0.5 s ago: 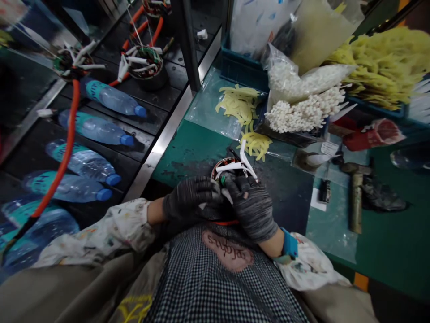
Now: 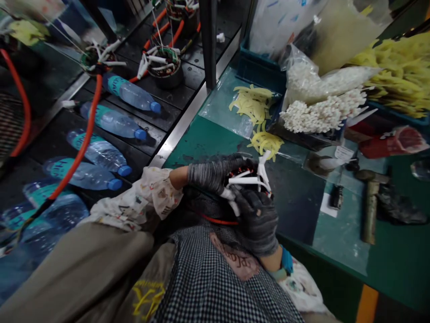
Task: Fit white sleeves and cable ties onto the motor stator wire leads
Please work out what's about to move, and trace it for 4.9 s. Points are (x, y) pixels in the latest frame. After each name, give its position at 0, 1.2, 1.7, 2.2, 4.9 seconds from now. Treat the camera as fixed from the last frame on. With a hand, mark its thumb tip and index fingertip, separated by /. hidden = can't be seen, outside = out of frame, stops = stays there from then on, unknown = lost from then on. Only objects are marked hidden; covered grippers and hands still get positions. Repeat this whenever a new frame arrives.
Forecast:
motor stator with orange cable: (242, 182) (238, 191) (244, 192) (246, 194) (228, 166)
left hand: (238, 195)/(260, 166) (226, 203)/(238, 170) (237, 215)/(257, 183) (237, 216)/(259, 185) (217, 185)/(232, 185)
right hand: (235, 197)/(230, 187) (231, 215)/(224, 205) (242, 200)/(257, 172) unknown

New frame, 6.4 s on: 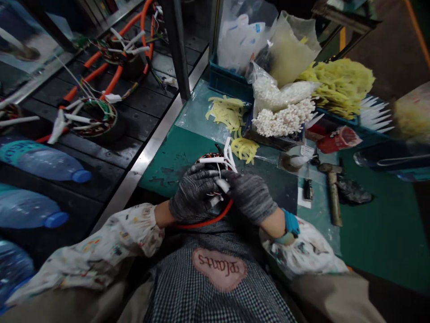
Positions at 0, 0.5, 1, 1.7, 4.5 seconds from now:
motor stator with orange cable: (214, 177) (213, 177) (215, 178) (217, 175) (206, 167)
white cable tie: (224, 198) (215, 195) (217, 196) hidden hidden
left hand: (220, 194)/(222, 189) (222, 194)/(224, 186) (221, 193)/(222, 189) (210, 191)/(218, 189) (208, 189)/(204, 178)
right hand: (221, 180)/(219, 178) (222, 185)/(218, 182) (222, 199)/(218, 199) (234, 161)/(234, 150) (215, 206)/(214, 200)

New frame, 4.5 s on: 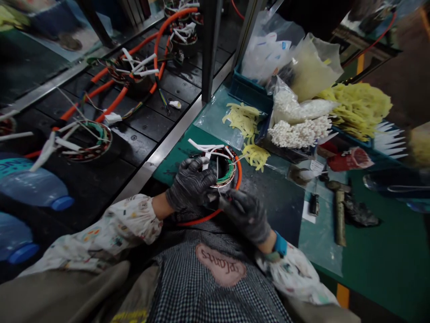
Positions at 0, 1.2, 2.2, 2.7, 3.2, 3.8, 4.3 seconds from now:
motor stator with orange cable: (218, 168) (220, 169) (215, 166) (216, 165) (211, 187) (212, 189) (233, 179)
small white glue bottle: (306, 174) (306, 174) (313, 175) (317, 175) (230, 211) (236, 208) (254, 200)
white cable tie: (218, 178) hidden hidden hidden (220, 219) (223, 221) (239, 214)
left hand: (218, 189)/(215, 178) (216, 187)/(215, 180) (201, 156)/(207, 150) (217, 157)/(214, 149) (207, 183)/(211, 165) (206, 195)/(213, 175) (248, 175)/(247, 170)
right hand: (223, 206)/(222, 201) (219, 191)/(214, 191) (304, 179)/(312, 176) (307, 175)/(307, 174) (228, 214)/(227, 205) (230, 208)/(228, 202) (243, 198)/(248, 200)

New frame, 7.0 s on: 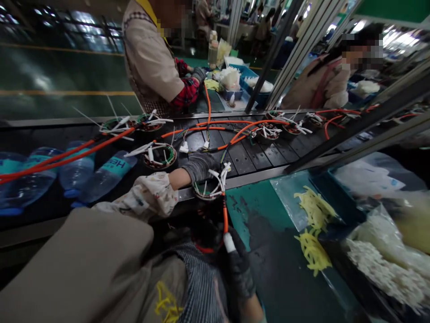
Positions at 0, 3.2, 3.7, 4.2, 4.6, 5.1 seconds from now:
motor stator with orange cable: hidden (278, 233) (278, 255) (289, 254) (286, 258) (265, 235)
right hand: (227, 236)/(225, 231) (254, 240)/(272, 222) (260, 264)/(265, 245) (278, 313)/(274, 302) (289, 288)/(297, 274) unknown

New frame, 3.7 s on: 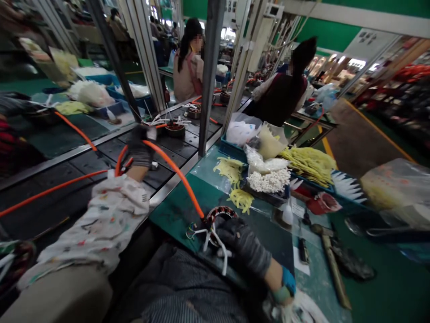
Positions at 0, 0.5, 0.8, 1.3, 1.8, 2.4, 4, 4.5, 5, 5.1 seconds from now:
motor stator with orange cable: (221, 227) (225, 220) (227, 224) (207, 221) (202, 220) (206, 219) hidden hidden (206, 220) (205, 220)
curved yellow insulation piece: hidden hidden hidden hidden hidden hidden hidden (219, 193) (213, 235) hidden
right hand: (215, 246)/(209, 230) (234, 272)/(230, 266) (238, 243)/(234, 229) unknown

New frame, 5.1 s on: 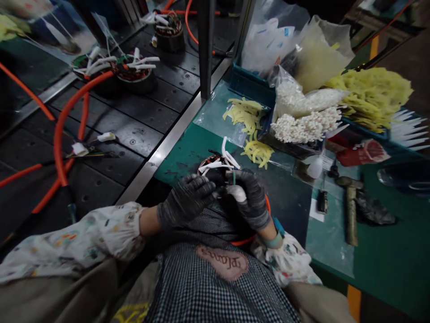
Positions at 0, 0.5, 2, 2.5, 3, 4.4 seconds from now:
motor stator with orange cable: (216, 178) (216, 176) (225, 195) (227, 195) (235, 190) (224, 170)
left hand: (205, 195)/(220, 193) (210, 179)/(218, 152) (215, 209)/(233, 178) (223, 215)/(237, 185) (232, 202)/(242, 178) (211, 182)/(222, 183)
right hand: (228, 184)/(223, 176) (209, 186)/(204, 177) (232, 209)/(226, 196) (229, 203)/(239, 179) (244, 204)/(241, 195) (243, 173)/(235, 168)

